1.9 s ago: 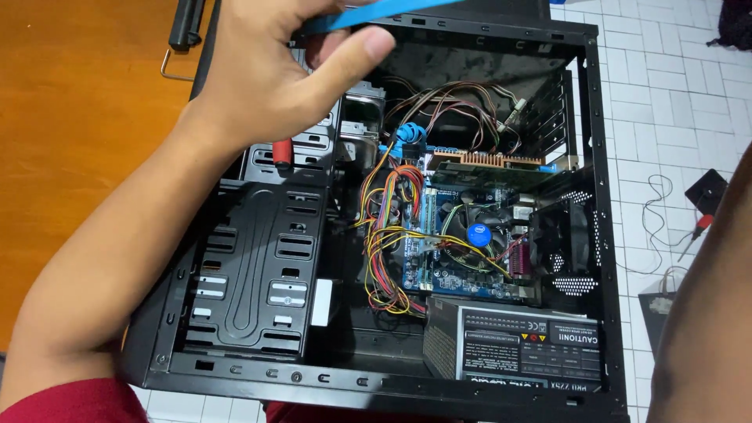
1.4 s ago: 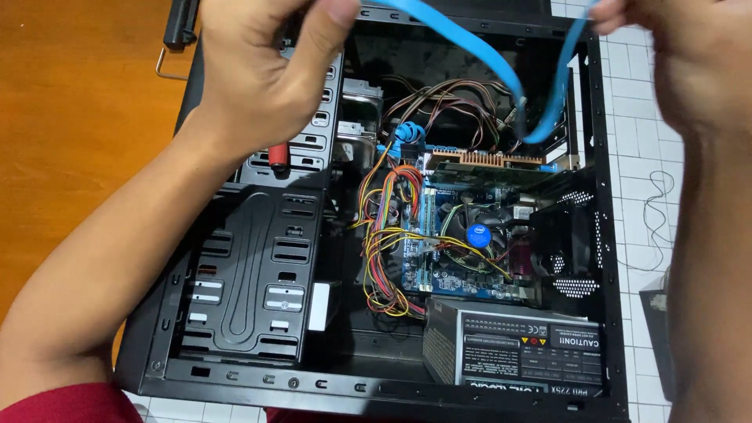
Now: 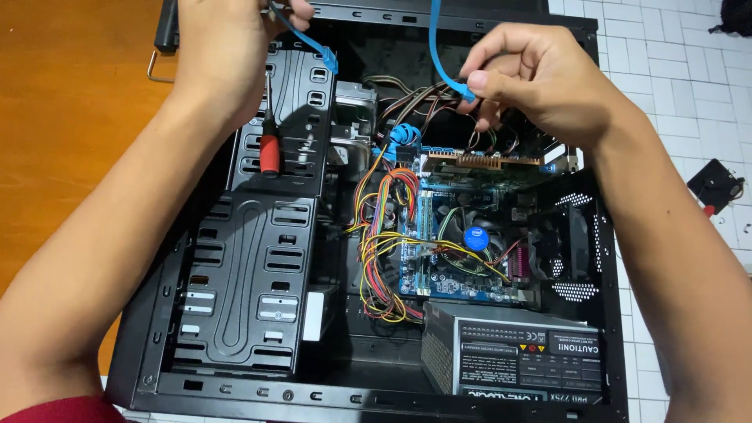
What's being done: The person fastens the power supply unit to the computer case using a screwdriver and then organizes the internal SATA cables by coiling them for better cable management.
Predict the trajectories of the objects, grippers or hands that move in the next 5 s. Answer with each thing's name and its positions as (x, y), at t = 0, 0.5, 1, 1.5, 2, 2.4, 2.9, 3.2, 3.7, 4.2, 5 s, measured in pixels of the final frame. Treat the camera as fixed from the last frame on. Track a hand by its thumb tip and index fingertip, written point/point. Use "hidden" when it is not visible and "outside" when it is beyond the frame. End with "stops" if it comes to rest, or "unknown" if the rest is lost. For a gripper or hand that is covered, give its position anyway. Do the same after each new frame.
blue SATA cable: (435, 29) (436, 29) (437, 29) (468, 24) (531, 22) (457, 132) (465, 107) outside (445, 50) (412, 86) (420, 38)
left hand: outside outside outside/(350, 14) outside/(386, 20) outside/(316, 22) (372, 2)/(383, 13) outside outside (418, 38)/(419, 4) (412, 82)/(410, 67) (387, 46)/(378, 42)
right hand: (470, 83)/(467, 78) (469, 88)/(451, 92) (461, 102)/(442, 102) (463, 98)/(453, 96) (487, 104)/(522, 103) (453, 2)/(459, 70) (519, 6)/outside (496, 24)/(435, 33) (419, 116)/(445, 102) (420, 92)/(426, 111) (458, 52)/(444, 29)

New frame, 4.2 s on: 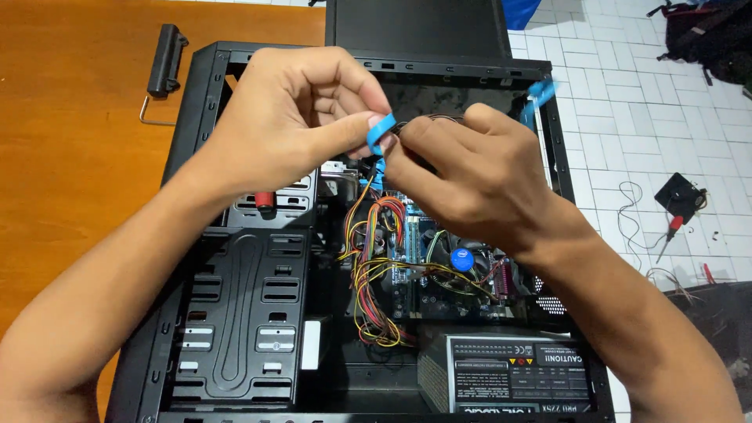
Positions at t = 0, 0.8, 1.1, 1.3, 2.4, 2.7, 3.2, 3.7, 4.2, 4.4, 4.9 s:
blue SATA cable: (381, 132) (386, 91) (375, 41) (377, 66) (394, 105) (388, 121) (374, 167) (384, 176) (396, 135) (402, 115) (383, 85)
left hand: (380, 129)/(378, 116) (359, 97)/(350, 95) (334, 36)/(343, 26) outside/(272, 14) (387, 103)/(385, 82) (388, 120)/(393, 102) (377, 175)/(377, 161) (359, 167)/(366, 167) (384, 135)/(382, 133) (391, 117)/(399, 89) (390, 87)/(393, 73)
right hand: (388, 136)/(395, 152) (419, 102)/(406, 84) (409, 113)/(410, 50) (421, 110)/(400, 64) (403, 147)/(405, 115) (402, 172)/(412, 146) (387, 181)/(401, 158) (415, 145)/(425, 157) (421, 111)/(436, 119) (415, 108)/(426, 109) (411, 119)/(405, 83)

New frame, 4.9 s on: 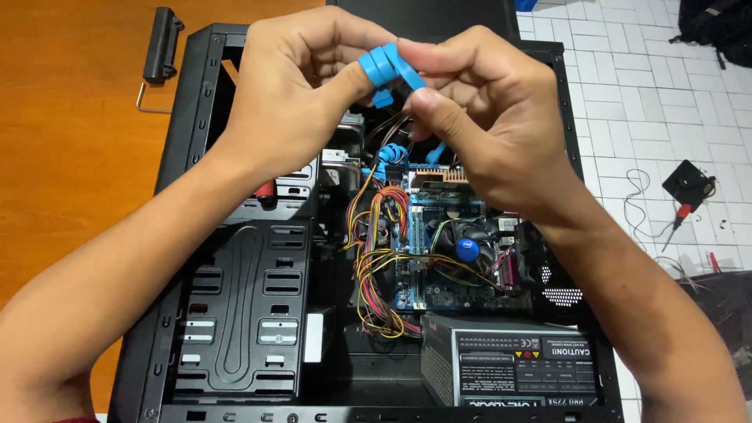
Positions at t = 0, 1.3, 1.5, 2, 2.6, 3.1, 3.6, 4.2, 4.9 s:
blue SATA cable: (385, 67) (389, 104) (406, 88) (401, 88) (373, 128) (375, 206) (386, 171) (392, 130) (386, 132)
left hand: (392, 70)/(395, 55) (392, 106)/(376, 82) (390, 90)/(379, 88) (397, 97)/(408, 78) (383, 141)/(387, 135) (390, 231)/(381, 220) (393, 181)/(375, 190) (407, 148)/(397, 127) (393, 152)/(396, 136)
right hand: (415, 103)/(408, 65) (396, 133)/(404, 89) (410, 112)/(426, 80) (400, 111)/(417, 82) (396, 156)/(401, 156) (408, 203)/(414, 196) (427, 153)/(429, 161) (419, 154)/(415, 145) (403, 180)/(427, 173)

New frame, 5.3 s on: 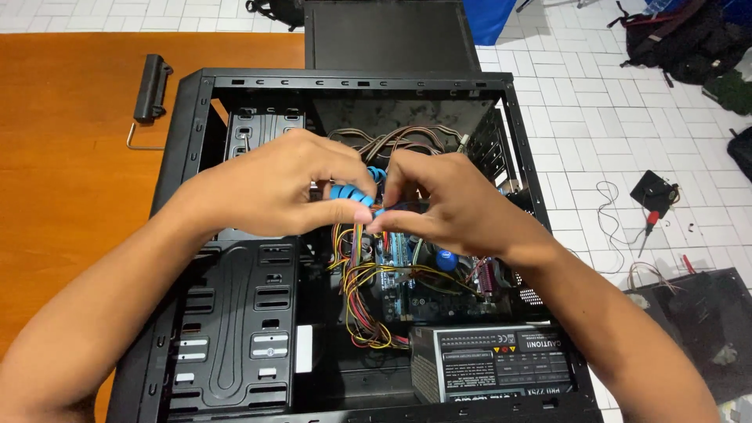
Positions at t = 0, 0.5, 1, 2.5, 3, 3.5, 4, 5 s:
blue SATA cable: (354, 196) (362, 205) (363, 201) (366, 154) (357, 185) (378, 209) (381, 151) (366, 160)
left hand: (367, 222)/(361, 205) (379, 235)/(363, 215) (374, 222)/(369, 196) (378, 172)/(382, 158) (362, 203)/(364, 196) (380, 223)/(363, 201) (376, 158)/(356, 151) (375, 168)/(390, 163)
right hand: (371, 235)/(400, 210) (387, 225)/(387, 220) (393, 210)/(394, 193) (391, 173)/(397, 183) (380, 214)/(398, 202) (411, 199)/(421, 206) (414, 162)/(404, 138) (392, 186)/(391, 164)

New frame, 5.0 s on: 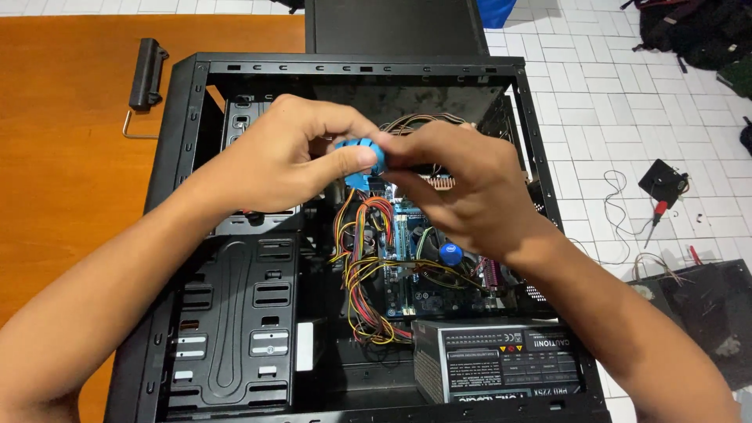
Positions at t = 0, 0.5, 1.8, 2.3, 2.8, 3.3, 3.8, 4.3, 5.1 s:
blue SATA cable: (363, 150) (367, 180) (363, 168) (362, 150) (362, 171) (377, 190) (364, 154) (386, 139) (353, 183)
left hand: (372, 159)/(389, 154) (365, 175)/(350, 197) (377, 181)/(362, 169) (367, 157)/(362, 140) (372, 182)/(363, 179) (367, 192)/(364, 207) (376, 183)/(380, 139) (384, 148)/(371, 133) (365, 161)/(354, 170)
right hand: (391, 178)/(388, 155) (402, 164)/(376, 162) (403, 156)/(404, 148) (396, 182)/(399, 118) (388, 198)/(396, 167) (388, 204)/(394, 189) (396, 175)/(381, 145) (399, 178)/(401, 151) (394, 192)/(375, 180)

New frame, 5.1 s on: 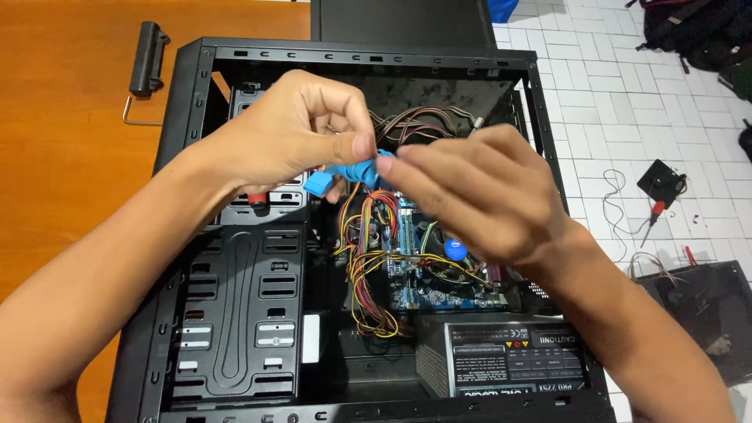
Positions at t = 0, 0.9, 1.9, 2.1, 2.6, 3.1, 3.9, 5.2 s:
blue SATA cable: (358, 173) (379, 147) (392, 127) (407, 127) (408, 128) (410, 114) (400, 106) hidden
left hand: (371, 150)/(359, 160) (373, 175)/(364, 144) (393, 136)/(389, 114) (402, 110)/(394, 112) (405, 142)/(397, 108) (368, 124)/(370, 114) (366, 122)/(366, 110) (315, 162)/(316, 148)
right hand: (400, 183)/(381, 170) (419, 161)/(401, 130) (431, 113)/(410, 117) (428, 141)/(410, 119) (427, 149)/(413, 101) (451, 129)/(450, 93) (417, 93)/(413, 87) (371, 136)/(376, 138)

